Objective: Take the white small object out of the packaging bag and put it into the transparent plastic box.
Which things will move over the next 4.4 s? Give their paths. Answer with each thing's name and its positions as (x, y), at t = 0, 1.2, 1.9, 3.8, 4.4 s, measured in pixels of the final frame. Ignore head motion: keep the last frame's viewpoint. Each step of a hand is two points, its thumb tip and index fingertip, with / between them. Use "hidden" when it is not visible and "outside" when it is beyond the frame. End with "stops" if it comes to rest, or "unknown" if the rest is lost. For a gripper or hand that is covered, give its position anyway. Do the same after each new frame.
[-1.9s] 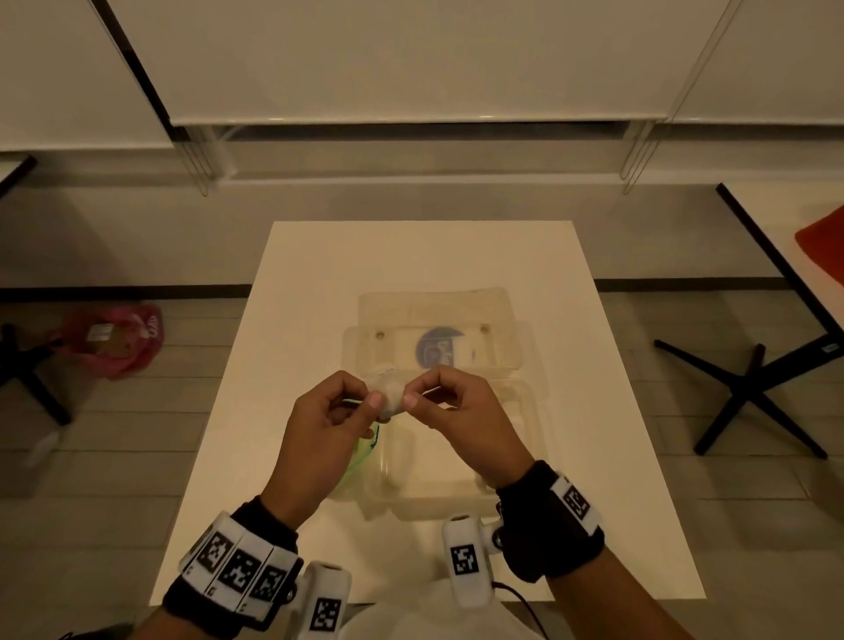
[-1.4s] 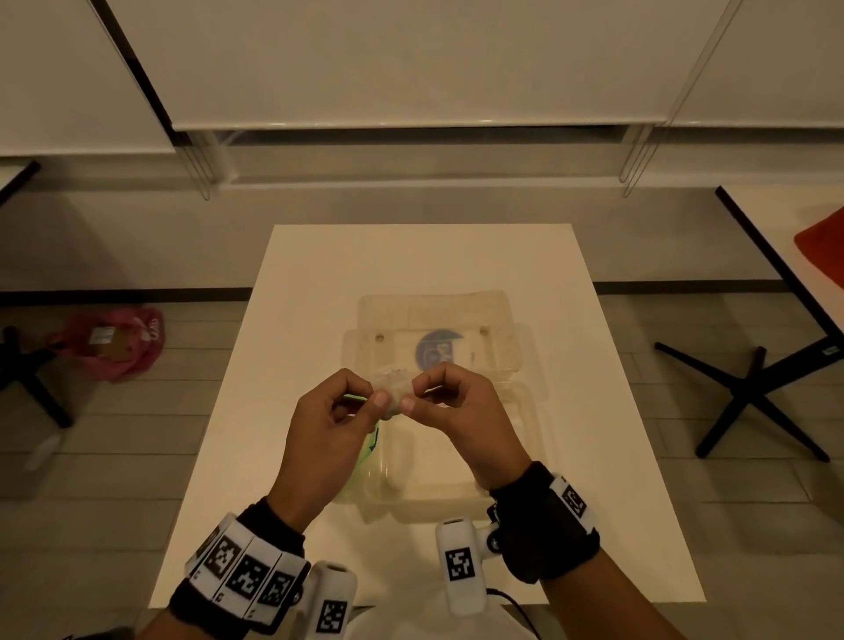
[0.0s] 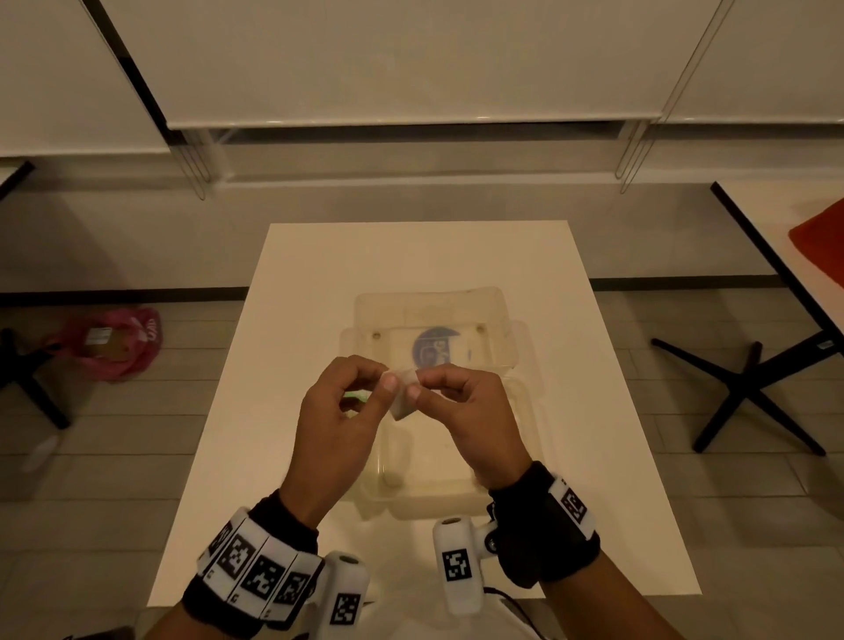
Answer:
white tea bag: (402, 395) (417, 363) (398, 374) hidden hidden
right hand: (410, 383)/(405, 382) (433, 364)/(431, 364) (455, 349)/(440, 364) unknown

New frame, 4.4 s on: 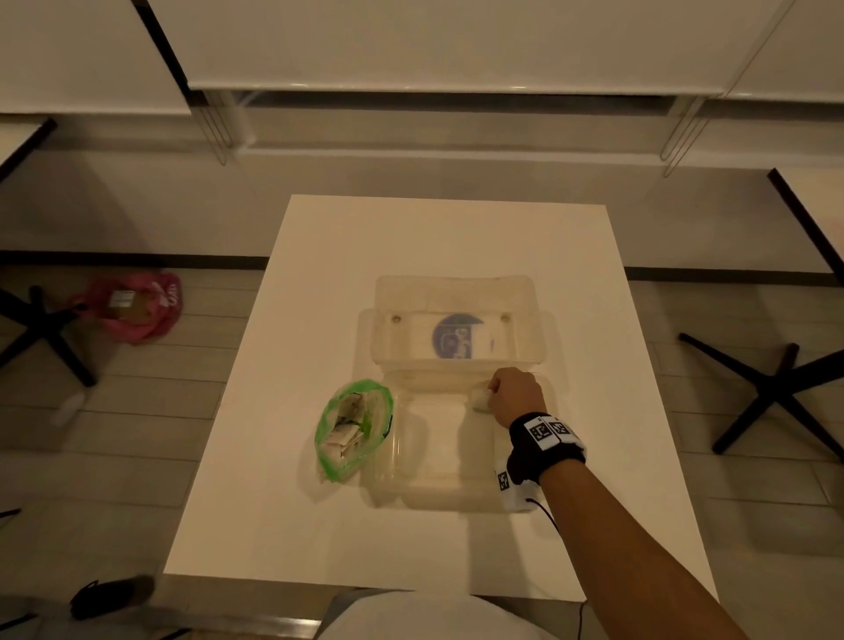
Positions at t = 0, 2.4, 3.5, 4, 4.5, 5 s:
white tea bag: hidden hidden (366, 414) (398, 402) (409, 404) (421, 404)

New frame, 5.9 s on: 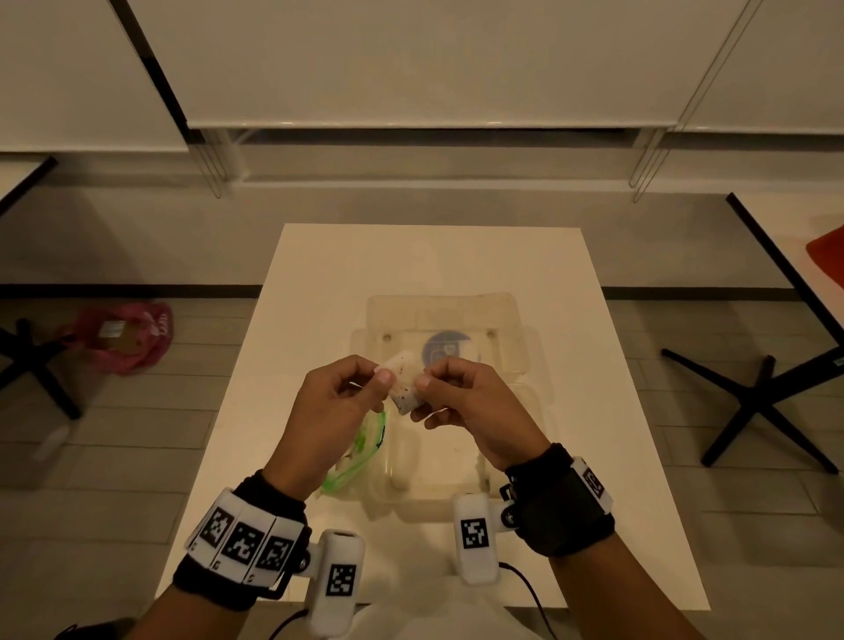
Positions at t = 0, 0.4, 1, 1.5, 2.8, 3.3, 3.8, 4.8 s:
white tea bag: (404, 383) (409, 386) (412, 390) (416, 393) hidden hidden hidden (470, 415)
left hand: (388, 372)/(392, 385) (389, 369)/(393, 366) (403, 382)/(399, 385) (406, 389)/(401, 390) unknown

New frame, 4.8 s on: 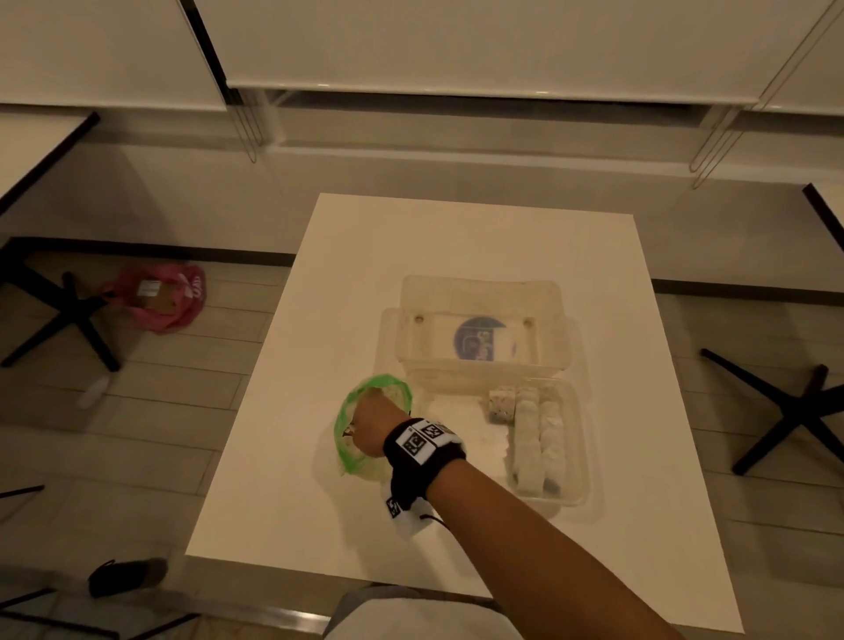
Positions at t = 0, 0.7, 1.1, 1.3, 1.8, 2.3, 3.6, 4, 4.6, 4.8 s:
white tea bag: hidden hidden hidden (403, 406) (429, 410) (446, 395) (470, 394) (466, 402) (464, 407) (463, 409)

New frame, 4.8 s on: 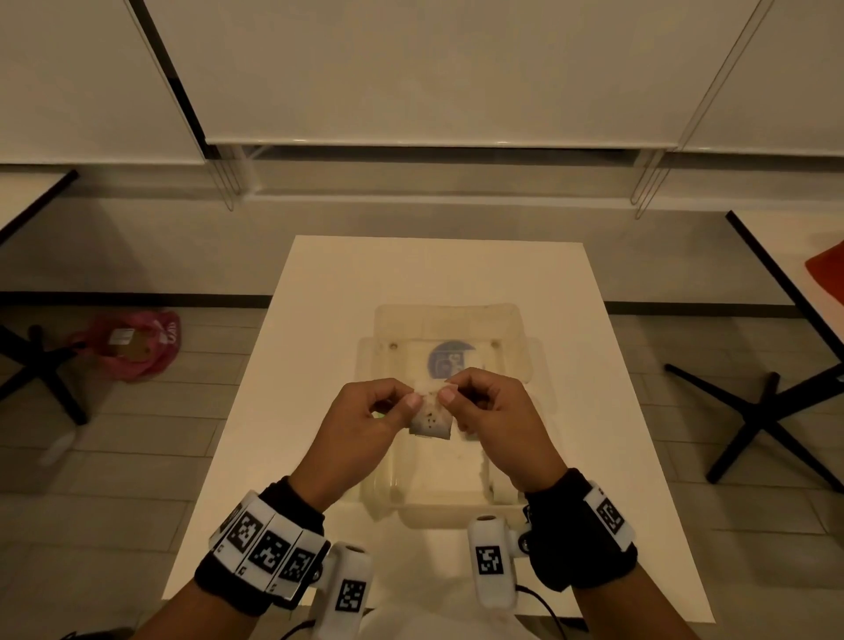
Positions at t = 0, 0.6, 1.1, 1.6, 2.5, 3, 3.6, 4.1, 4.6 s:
white tea bag: (430, 413) (433, 418) (473, 398) hidden hidden (474, 433) stops
white tea bag with orange tag: hidden hidden hidden hidden hidden hidden hidden (376, 429) (403, 423)
left hand: (417, 397)/(423, 411) (423, 407)/(423, 418) (376, 525)/(360, 541) unknown
right hand: (443, 391)/(442, 399) (446, 397)/(447, 398) (484, 393)/(483, 396) unknown

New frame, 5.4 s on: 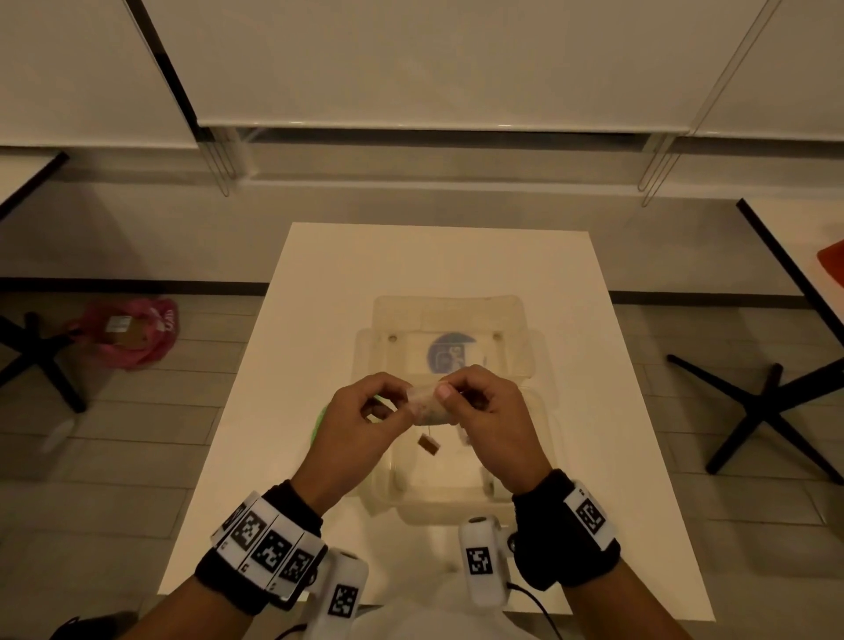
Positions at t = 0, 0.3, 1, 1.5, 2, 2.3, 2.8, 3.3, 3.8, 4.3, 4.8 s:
left hand: (416, 404)/(414, 402) (415, 405)/(413, 405) (401, 367)/(403, 381) (405, 381)/(409, 393) (408, 387)/(414, 401) (407, 385)/(413, 399) (404, 378)/(414, 396) (417, 383)/(423, 388) (424, 399)/(431, 401) (430, 397)/(430, 403) (439, 406)/(437, 399)
right hand: (441, 388)/(437, 395) (437, 392)/(436, 395) (436, 424)/(411, 418) (432, 411)/(424, 393) (432, 365)/(428, 368) (430, 381)/(421, 375) (434, 401)/(426, 392) (441, 386)/(437, 371) (447, 386)/(447, 376) (441, 380)/(438, 383) (438, 380)/(435, 381)

